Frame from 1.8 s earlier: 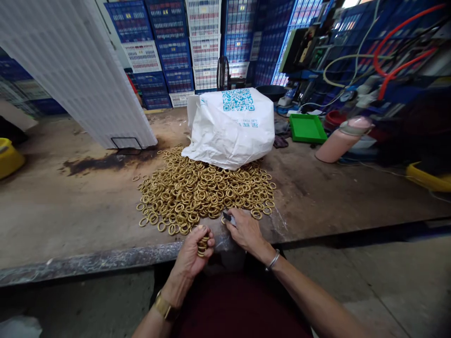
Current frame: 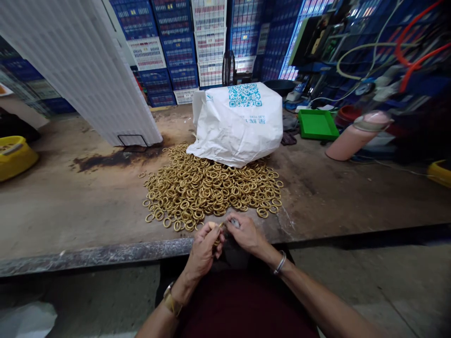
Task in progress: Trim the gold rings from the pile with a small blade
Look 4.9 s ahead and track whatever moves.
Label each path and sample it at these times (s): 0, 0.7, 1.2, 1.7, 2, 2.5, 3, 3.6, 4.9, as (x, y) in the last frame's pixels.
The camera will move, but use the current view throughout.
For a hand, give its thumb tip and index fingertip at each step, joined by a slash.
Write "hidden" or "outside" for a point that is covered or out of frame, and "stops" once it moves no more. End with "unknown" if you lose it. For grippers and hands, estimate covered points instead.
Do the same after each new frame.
small trimming blade: (234, 223) (225, 230) (213, 221) (202, 220) (216, 213) (228, 211) (228, 215) (226, 224) (202, 221)
gold ring: hidden hidden hidden hidden hidden (215, 220) (217, 221) (218, 222) (196, 239)
left hand: (219, 226)/(220, 234) (219, 230)/(219, 241) (215, 262)/(217, 271) (226, 256)/(229, 251) (219, 259)/(225, 259) (213, 217)/(216, 220) (219, 224)/(220, 226) (217, 224)/(218, 231) (194, 236)/(196, 240)
right hand: (226, 224)/(226, 229) (230, 232)/(225, 235) (215, 224)/(210, 221) (204, 223)/(200, 220) (208, 215)/(207, 216) (216, 217)/(217, 220) (217, 217)/(221, 223) (224, 227)/(223, 233) (206, 224)/(201, 219)

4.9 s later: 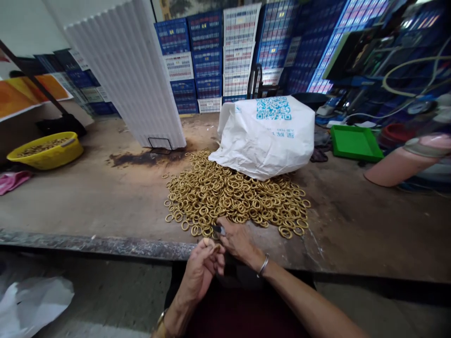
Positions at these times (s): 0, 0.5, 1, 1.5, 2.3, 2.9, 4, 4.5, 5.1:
small trimming blade: (219, 229) (234, 225) (251, 226) (253, 230) (243, 241) (239, 233) (244, 234) (242, 230) (245, 233)
gold ring: hidden hidden (239, 236) (237, 238) (236, 238) (238, 247) hidden hidden hidden
left hand: (214, 244)/(215, 249) (214, 234)/(216, 241) (233, 240)/(239, 232) (235, 239)/(237, 243) (234, 236)/(234, 244) (236, 248)/(235, 259) unknown
right hand: (224, 233)/(219, 228) (229, 224)/(227, 228) (240, 236)/(240, 233) (241, 232)/(245, 236) (242, 244)/(240, 248) (242, 240)/(238, 239) (232, 238)/(235, 244) (232, 235)/(234, 239) (235, 235)/(234, 239)

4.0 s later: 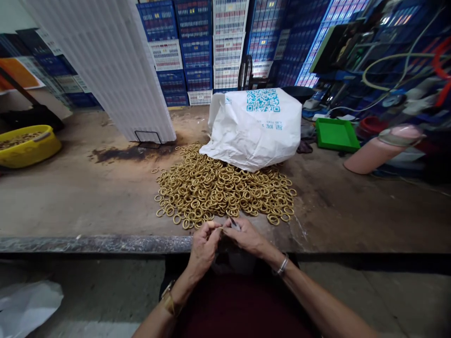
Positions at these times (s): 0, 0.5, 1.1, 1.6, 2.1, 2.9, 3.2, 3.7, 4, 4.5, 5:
small trimming blade: (235, 223) (233, 220) (236, 223) (225, 233) (222, 223) (228, 220) (234, 217) (235, 220) (234, 219) (226, 232) (219, 223)
bunch of gold rings: hidden hidden hidden hidden (194, 251) (198, 238) hidden hidden hidden hidden hidden
right hand: (224, 228)/(226, 233) (224, 225)/(226, 229) (227, 225)/(226, 229) (227, 237)/(224, 240) (221, 225)/(220, 224) (224, 226)/(222, 225) (224, 224)/(224, 224) (225, 225)/(228, 228) (225, 225)/(227, 227) (226, 237)/(225, 241) (223, 227)/(220, 227)

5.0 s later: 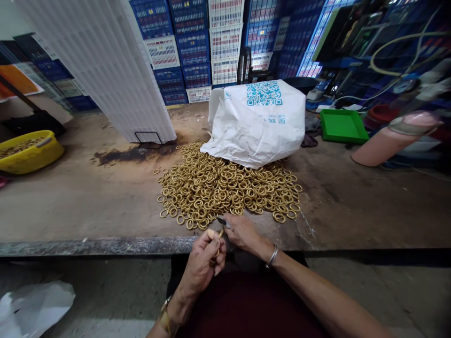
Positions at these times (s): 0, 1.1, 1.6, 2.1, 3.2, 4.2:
small trimming blade: (223, 223) (237, 216) (242, 212) (236, 221) (230, 232) (217, 218)
bunch of gold rings: hidden (208, 242) hidden hidden hidden (198, 250)
gold ring: hidden (221, 219) (229, 226) (224, 226) (224, 227) hidden
left hand: (217, 237)/(216, 244) (212, 225)/(212, 224) (227, 233)/(230, 223) (226, 227)/(227, 231) (223, 227)/(223, 236) (198, 233)/(201, 238)
right hand: (227, 227)/(224, 226) (227, 218)/(227, 222) (230, 218)/(233, 224) (225, 222)/(227, 226) (234, 235)/(229, 236) (215, 221)/(212, 220)

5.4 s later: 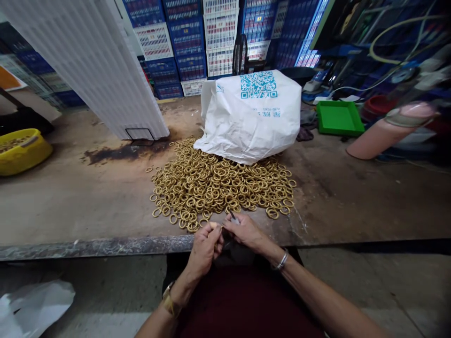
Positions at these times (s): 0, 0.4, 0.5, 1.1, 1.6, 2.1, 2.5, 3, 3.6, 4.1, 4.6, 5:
small trimming blade: (234, 218) (234, 218) (236, 217) (226, 235) (218, 221) (206, 222) (226, 228) (230, 224) (230, 228) (220, 235) (205, 222) (219, 218)
gold ring: hidden hidden hidden hidden hidden hidden (215, 233) (217, 232) (216, 231) (212, 234) (201, 241) (197, 249)
left hand: (221, 226)/(221, 235) (221, 229)/(222, 236) (219, 229)/(219, 237) (217, 233)/(217, 240) (223, 268)/(221, 275) unknown
right hand: (223, 222)/(228, 227) (224, 223)/(227, 226) (226, 223)/(228, 226) (227, 238)/(225, 242) (219, 225)/(216, 222) (210, 227)/(206, 221) (217, 231)/(216, 232) (221, 227)/(222, 232) (227, 231)/(225, 236) (225, 234)/(222, 235) (211, 224)/(208, 220) (215, 221)/(215, 223)

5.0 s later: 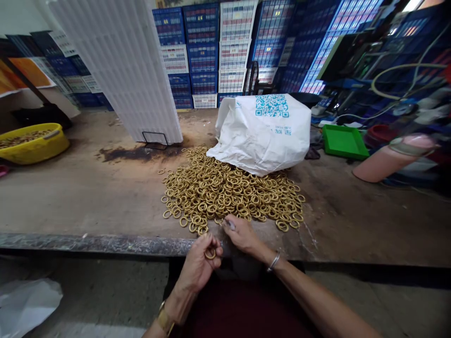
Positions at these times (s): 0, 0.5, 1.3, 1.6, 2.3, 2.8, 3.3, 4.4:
small trimming blade: (230, 224) (246, 223) (235, 238) (232, 238) (212, 216) (238, 212) (245, 220) (241, 231)
gold ring: (223, 223) (231, 233) (231, 234) (228, 234) (215, 243) hidden hidden hidden
gold ring: hidden hidden hidden hidden hidden (224, 217) (226, 224) (230, 232)
left hand: (212, 234)/(213, 242) (230, 234)/(232, 237) (230, 231)/(229, 241) (228, 232)/(226, 242) (214, 239)/(215, 238) (216, 230)/(215, 229) (229, 226)/(230, 232) (228, 231)/(229, 240)
right hand: (226, 228)/(225, 230) (235, 229)/(239, 233) (235, 240)/(234, 246) (236, 242)/(231, 244) (218, 220)/(212, 209) (224, 214)/(223, 214) (232, 222)/(230, 221) (236, 231)/(235, 238)

